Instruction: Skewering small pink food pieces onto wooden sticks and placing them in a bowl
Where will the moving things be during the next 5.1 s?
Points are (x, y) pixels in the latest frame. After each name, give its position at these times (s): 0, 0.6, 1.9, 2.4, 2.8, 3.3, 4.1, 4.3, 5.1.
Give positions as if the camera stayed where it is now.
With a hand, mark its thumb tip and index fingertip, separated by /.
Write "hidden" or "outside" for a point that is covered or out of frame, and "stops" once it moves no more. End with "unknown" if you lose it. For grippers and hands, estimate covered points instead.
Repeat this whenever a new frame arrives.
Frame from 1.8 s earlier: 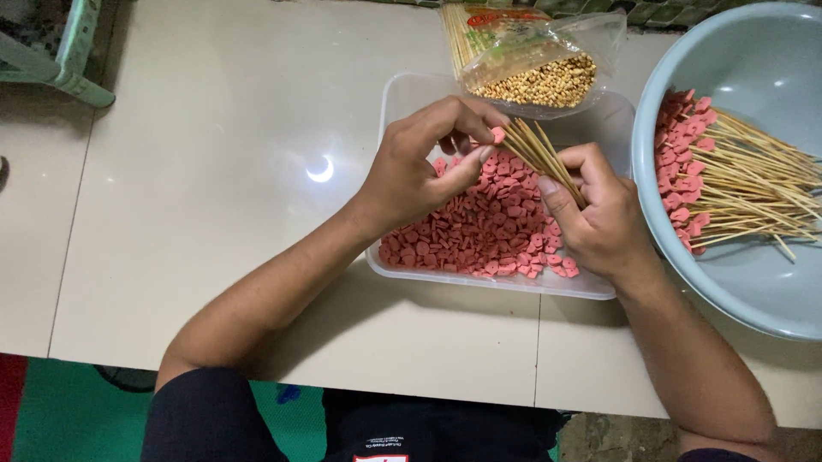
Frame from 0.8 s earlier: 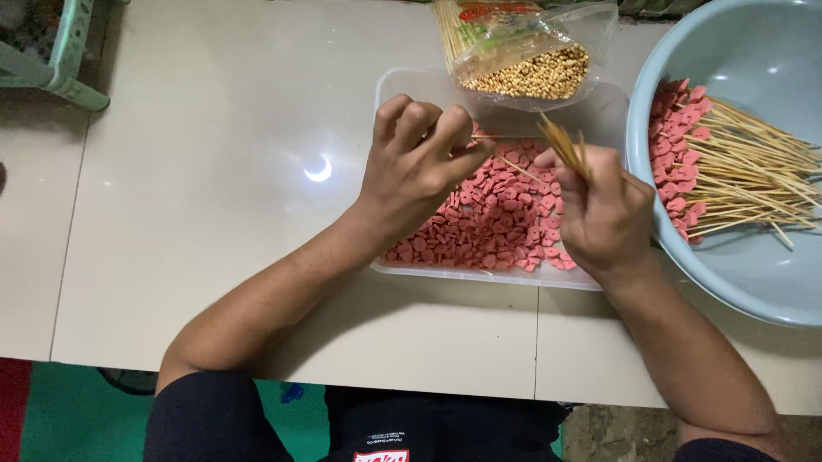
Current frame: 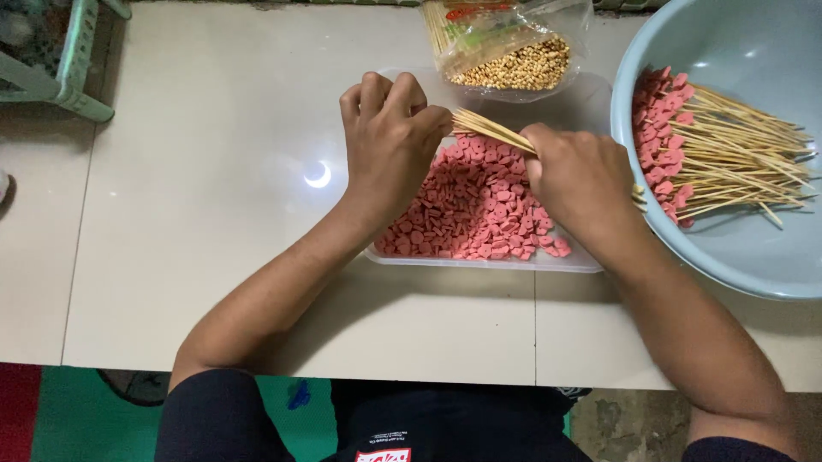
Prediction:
bundle of wooden skewers: (527, 144) (516, 140) (513, 154) (510, 160) (512, 160) (515, 157) (545, 155) (544, 155) (553, 156)
left hand: (451, 116)/(442, 122) (431, 127)/(423, 125) (458, 198)/(475, 180) (455, 186)/(475, 176) (462, 182)/(467, 180) (474, 184)/(466, 175) (460, 103)/(478, 84) (460, 101)/(480, 88) (473, 120)/(486, 101)
right hand: (546, 160)/(542, 158) (533, 148)/(525, 147) (509, 173)/(501, 163) (506, 177)/(499, 169) (508, 178)/(514, 178) (510, 174)/(510, 173) (529, 169)/(542, 155) (530, 170)/(542, 157) (535, 166)/(545, 160)

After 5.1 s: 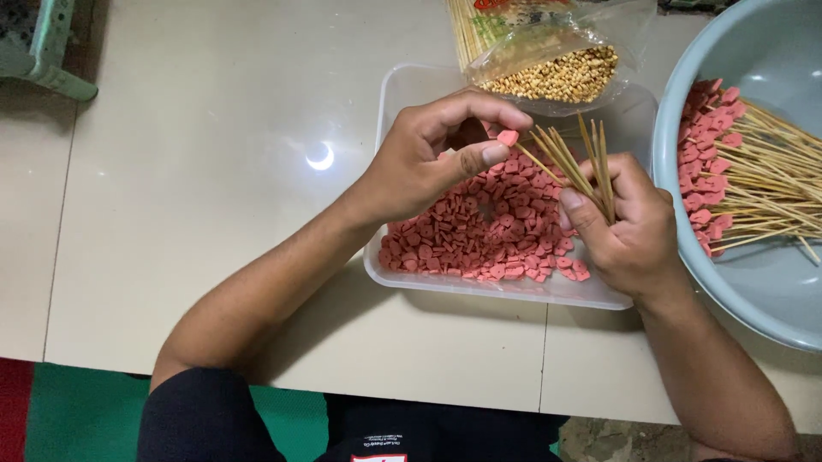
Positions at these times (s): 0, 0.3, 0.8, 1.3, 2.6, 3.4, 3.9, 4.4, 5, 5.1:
bundle of wooden skewers: (588, 184) (588, 182) (582, 166) (649, 263) (538, 149) (542, 159) (525, 193) (523, 193) (526, 186) (527, 187)
wooden skewer: (550, 173) (552, 177) (558, 186) (553, 191) (474, 154) (507, 165) stops
left hand: (507, 148)/(523, 125) (510, 153)/(527, 130) (487, 145)/(529, 158) (471, 129)/(492, 143) (446, 132)/(439, 130) (449, 110)/(458, 79) (476, 228)/(501, 211) (468, 233)/(498, 217) (469, 244)/(481, 226) (469, 246)/(476, 234)
right hand: (566, 193)/(578, 186) (565, 192)/(577, 186) (570, 186)/(568, 192) (632, 240)/(621, 224) (553, 163)/(547, 158) (551, 172)/(544, 158) (528, 212)/(516, 200) (527, 214)/(512, 198) (531, 207)/(517, 194) (532, 206)/(517, 195)

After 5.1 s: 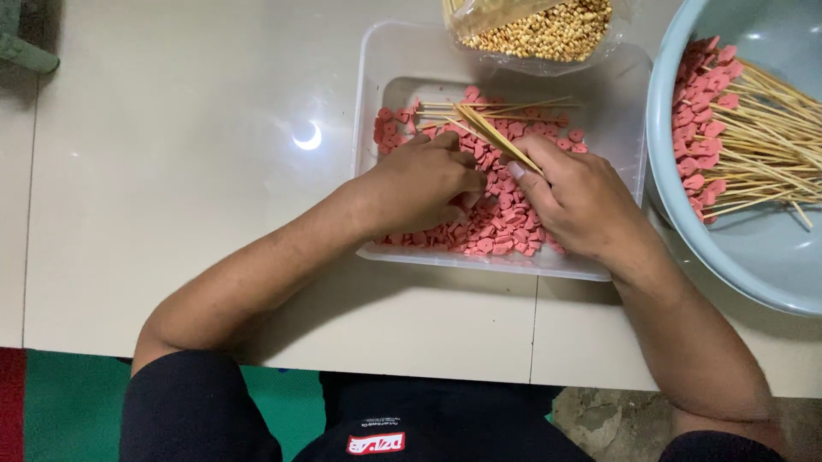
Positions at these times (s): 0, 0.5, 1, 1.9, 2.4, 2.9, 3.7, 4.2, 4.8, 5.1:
bundle of wooden skewers: (516, 153) (527, 139) (562, 131) (562, 136) (562, 139) (562, 141) (562, 129) (617, 181) (560, 139) (560, 140)
wooden skewer: hidden hidden (533, 123) (532, 128) (532, 132) (533, 135) (528, 129) (531, 116) (514, 122) (520, 127)
pink food piece: hidden hidden (476, 75) (472, 72) (479, 81) (480, 89) (480, 88) (449, 63) hidden hidden
left hand: (458, 217)/(465, 205) (481, 213)/(478, 199) (475, 88)/(468, 86) (464, 81)/(467, 74) (474, 92)/(470, 80) (481, 101)/(477, 85) (470, 80)/(469, 89) (434, 51)/(442, 67) (460, 74)/(468, 65) (456, 88)/(477, 74)
right hand: (521, 173)/(506, 162) (525, 157)/(512, 144) (546, 148)/(536, 121) (544, 147)/(531, 122) (543, 150)/(531, 127) (542, 152)/(533, 130) (551, 146)/(535, 126) (612, 165)/(612, 153) (570, 147)/(558, 132) (581, 157)/(560, 130)

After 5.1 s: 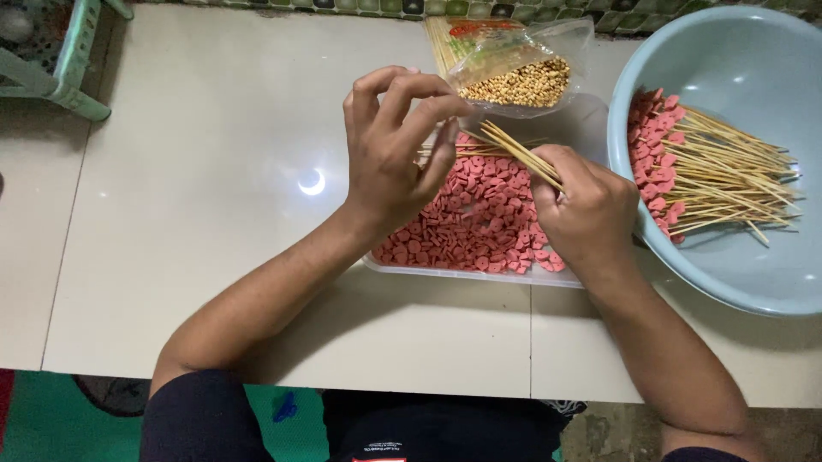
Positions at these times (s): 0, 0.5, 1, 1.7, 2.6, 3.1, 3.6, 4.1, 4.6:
bundle of wooden skewers: (536, 164) (529, 150) (512, 139) (506, 137) (524, 175) (514, 181) (538, 166) (560, 170) (554, 174)
wooden skewer: (501, 149) (498, 142) (479, 141) (469, 144) hidden hidden hidden hidden hidden
pink food piece: hidden hidden hidden hidden hidden hidden (491, 184) (474, 119) (472, 116)
left hand: (450, 120)/(466, 109) (457, 129)/(448, 127) (437, 141)/(437, 126) (416, 136)/(429, 121) (451, 223)/(471, 219) (450, 230)/(466, 216) (490, 188)/(501, 185) (466, 125)/(482, 111) (463, 122)/(480, 108)
right hand: (554, 177)/(535, 156) (528, 161)/(525, 151) (517, 153)/(518, 154) (511, 152)/(506, 145) (507, 181)/(507, 183) (509, 193)/(516, 197) (527, 169)/(514, 170) (538, 174)/(543, 165) (534, 177)/(540, 168)

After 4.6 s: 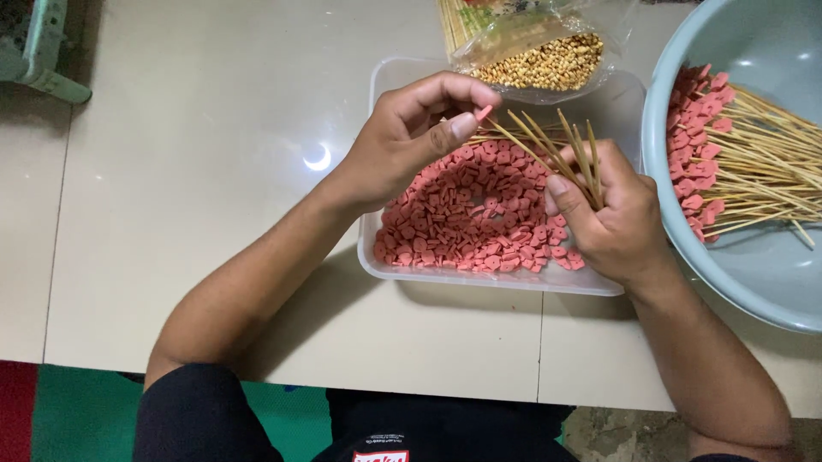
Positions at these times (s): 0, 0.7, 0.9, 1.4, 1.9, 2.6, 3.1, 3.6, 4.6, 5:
bundle of wooden skewers: (578, 175) (576, 176) (577, 175) (668, 211) (577, 190) (558, 169) (526, 129) (511, 124) (514, 178) (521, 174)
wooden skewer: (539, 159) (540, 163) (541, 163) (521, 147) (524, 152) (523, 148) (488, 132) hidden hidden hidden
pink food piece: (483, 113) (490, 126) (490, 126) (473, 109) (464, 107) hidden hidden hidden hidden hidden
left hand: (473, 121)/(494, 101) (484, 134)/(503, 109) (479, 123)/(490, 113) (463, 102)/(465, 106) (453, 100)/(458, 107) (497, 150)/(475, 132) (459, 138)/(453, 125) (446, 122)/(442, 123) (469, 204)/(480, 192) (473, 211)/(487, 191)
right hand: (554, 178)/(562, 167) (552, 179)/(560, 167) (551, 178)/(558, 167) (623, 180)/(598, 169) (576, 189)/(555, 158) (580, 191)/(550, 157) (534, 148)/(530, 150) (518, 144)/(519, 149) (512, 196)/(518, 201) (514, 185)/(520, 192)

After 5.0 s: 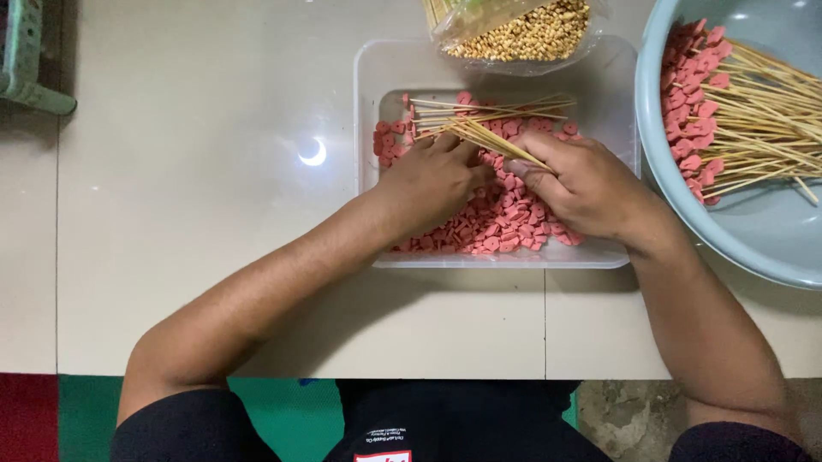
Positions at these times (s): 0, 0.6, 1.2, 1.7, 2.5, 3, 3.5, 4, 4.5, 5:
bundle of wooden skewers: (516, 151) (520, 151) (544, 139) (575, 118) (577, 139) (575, 141) (571, 138) (561, 138) (599, 143) (533, 121)
wooden skewer: hidden hidden hidden hidden (532, 125) (533, 128) (535, 130) (530, 136) (529, 122) (495, 121)
pink food piece: hidden hidden hidden (497, 143) (465, 81) (473, 94) (478, 95) (491, 98) hidden hidden
left hand: (471, 194)/(484, 172) (468, 192)/(479, 174) (481, 202)/(489, 191) (505, 153)/(519, 118) (461, 92)/(476, 56) (470, 100)/(483, 60) (477, 105)/(491, 51) (493, 108)/(484, 98) (473, 101)/(464, 85) (442, 103)/(446, 94)
right hand: (510, 164)/(517, 170) (515, 163)/(514, 165) (528, 141)/(528, 155) (554, 128)/(552, 115) (545, 143)/(543, 133) (545, 143)/(544, 135) (542, 143)/(538, 133) (552, 141)/(545, 132) (613, 134)/(595, 121) (547, 126)/(552, 124)

